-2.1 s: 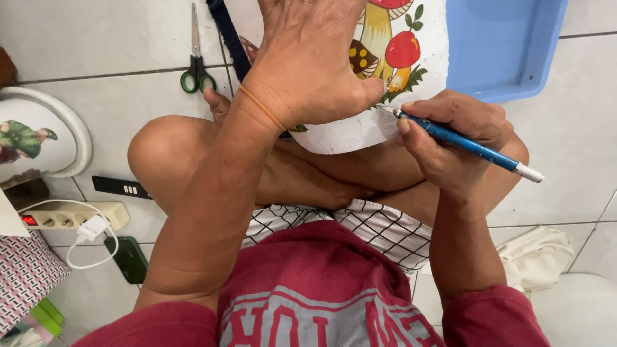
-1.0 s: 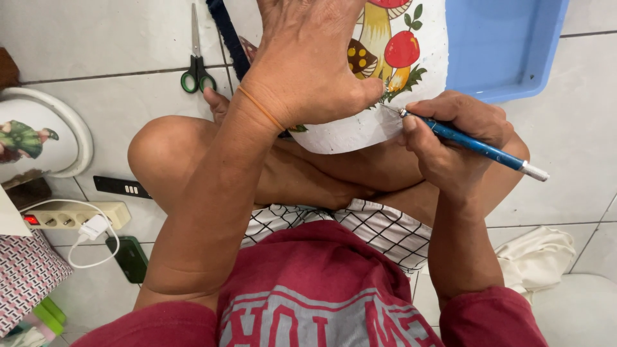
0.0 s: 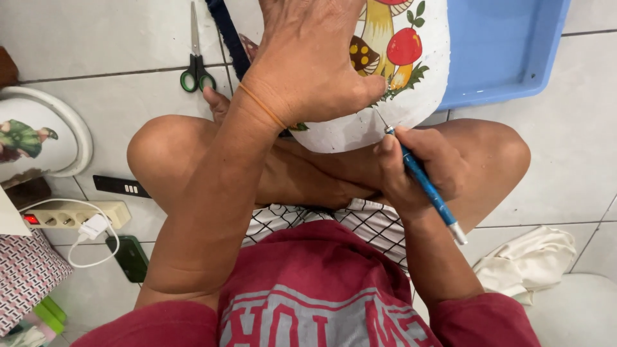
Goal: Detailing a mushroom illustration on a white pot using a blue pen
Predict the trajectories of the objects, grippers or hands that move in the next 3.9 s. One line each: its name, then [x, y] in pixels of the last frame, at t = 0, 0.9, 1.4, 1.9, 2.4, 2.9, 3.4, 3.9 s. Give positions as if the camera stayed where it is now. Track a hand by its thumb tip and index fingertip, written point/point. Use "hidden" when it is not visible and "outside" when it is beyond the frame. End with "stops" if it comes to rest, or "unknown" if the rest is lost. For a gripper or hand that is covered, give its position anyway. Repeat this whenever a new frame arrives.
blue pen-style craft knife: [421, 177] [419, 176] [439, 169] [445, 162] [446, 161] [457, 157] [451, 168] [414, 179]
right hand: [392, 135]/[403, 135] [392, 130]/[398, 132] [396, 134]/[406, 129] [399, 129]/[403, 125] [397, 127]/[401, 125] [401, 121]/[411, 123] [406, 132]/[415, 127] [389, 133]/[398, 135]

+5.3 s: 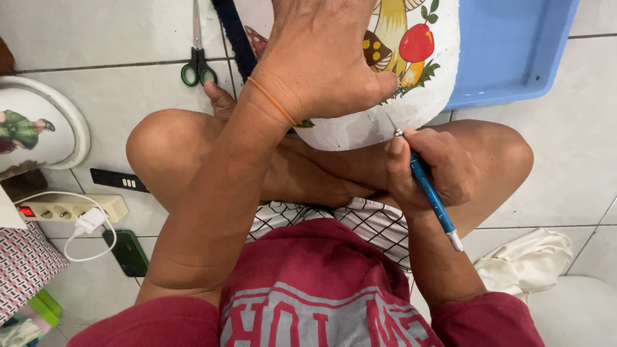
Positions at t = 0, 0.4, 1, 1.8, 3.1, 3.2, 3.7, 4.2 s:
blue pen-style craft knife: [425, 183] [480, 145] [466, 159] [464, 164] [462, 165] [463, 163] stops
left hand: [386, 68]/[381, 3] [384, 78]/[378, 6] [378, 71]/[380, 2] [379, 69]/[381, 3] [385, 72]/[382, 4] [385, 73]/[382, 4] [385, 78]/[377, 10] [386, 78]/[375, 14]
right hand: [397, 136]/[405, 136] [404, 120]/[415, 113] [422, 120]/[428, 120] [417, 125]/[426, 122] [416, 128]/[426, 125] [417, 125]/[426, 122] [418, 126]/[427, 121] [423, 124]/[429, 118]

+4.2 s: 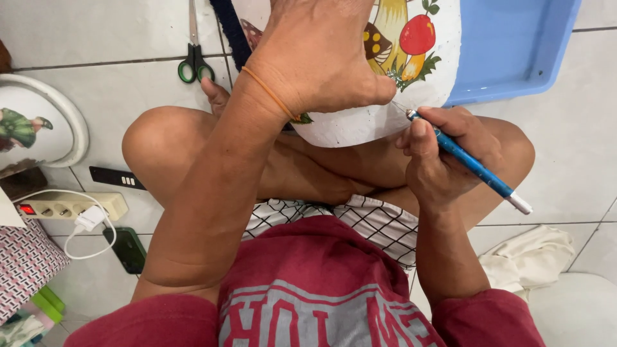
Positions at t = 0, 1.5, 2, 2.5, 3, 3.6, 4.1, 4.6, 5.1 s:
blue pen-style craft knife: [462, 157] [464, 156] [424, 173] [419, 171] [414, 171] [419, 173] [420, 172] [416, 172] [398, 174]
left hand: [382, 74]/[370, 9] [384, 78]/[370, 15] [381, 79]/[370, 11] [381, 78]/[366, 17] [380, 75]/[360, 25] [381, 80]/[368, 17] [380, 78]/[365, 24] [380, 79]/[358, 39] [383, 80]/[357, 42]
right hand: [420, 120]/[426, 114] [426, 120]/[428, 115] [403, 133]/[413, 132] [400, 125]/[408, 125] [397, 130]/[407, 129] [400, 130]/[409, 127] [400, 129]/[408, 126] [401, 126]/[409, 123] [392, 127]/[403, 128]

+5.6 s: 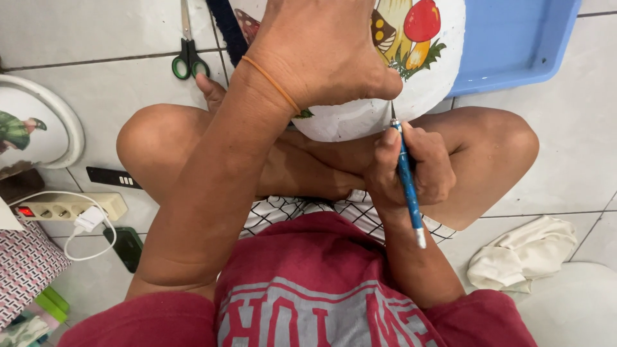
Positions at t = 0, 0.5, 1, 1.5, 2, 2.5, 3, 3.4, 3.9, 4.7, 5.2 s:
blue pen-style craft knife: [406, 175] [416, 174] [420, 170] [417, 172] [420, 176] [421, 178] [421, 173] [433, 174] [436, 169] [434, 166] [436, 163]
left hand: [384, 70]/[356, 38] [382, 71]/[357, 32] [383, 71]/[358, 32] [383, 72]/[358, 29] [384, 71]/[359, 26] [384, 70]/[360, 26] [384, 71]/[360, 27] [382, 71]/[362, 32] [397, 47]/[370, 19] [396, 43]/[368, 13] [396, 44]/[369, 11]
right hand: [397, 131]/[405, 131] [400, 131]/[411, 126] [406, 127]/[415, 124] [401, 127]/[411, 124] [400, 130]/[411, 128] [399, 132]/[412, 130] [398, 129]/[412, 125] [409, 132]/[422, 126] [407, 124]/[421, 120] [403, 121]/[416, 115] [406, 121]/[417, 116]

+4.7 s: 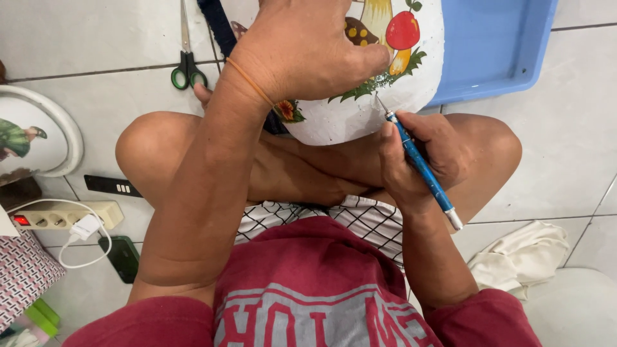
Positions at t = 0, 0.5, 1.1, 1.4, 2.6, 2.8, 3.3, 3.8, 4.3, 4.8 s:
left hand: [378, 49]/[352, 22] [378, 49]/[352, 20] [380, 50]/[352, 21] [379, 50]/[348, 28] [379, 49]/[348, 33] [380, 48]/[347, 34] [380, 50]/[345, 38] [381, 49]/[342, 42] stops

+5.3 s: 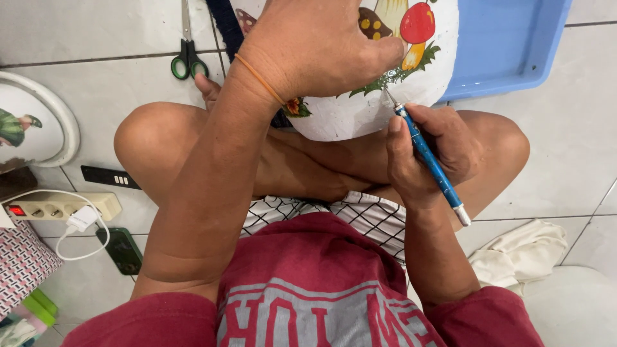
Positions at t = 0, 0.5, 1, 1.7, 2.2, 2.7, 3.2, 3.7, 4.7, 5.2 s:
blue pen-style craft knife: [427, 158] [428, 158] [430, 163] [422, 164] [485, 133] [465, 133] [476, 121] [473, 121] [480, 121] [473, 131]
right hand: [396, 115]/[409, 111] [398, 119]/[410, 111] [402, 123]/[412, 116] [396, 126]/[408, 119] [412, 110]/[421, 101] [401, 110]/[411, 100] [403, 108]/[409, 95] [400, 106]/[406, 94] [406, 102]/[415, 93] [403, 103]/[414, 97]

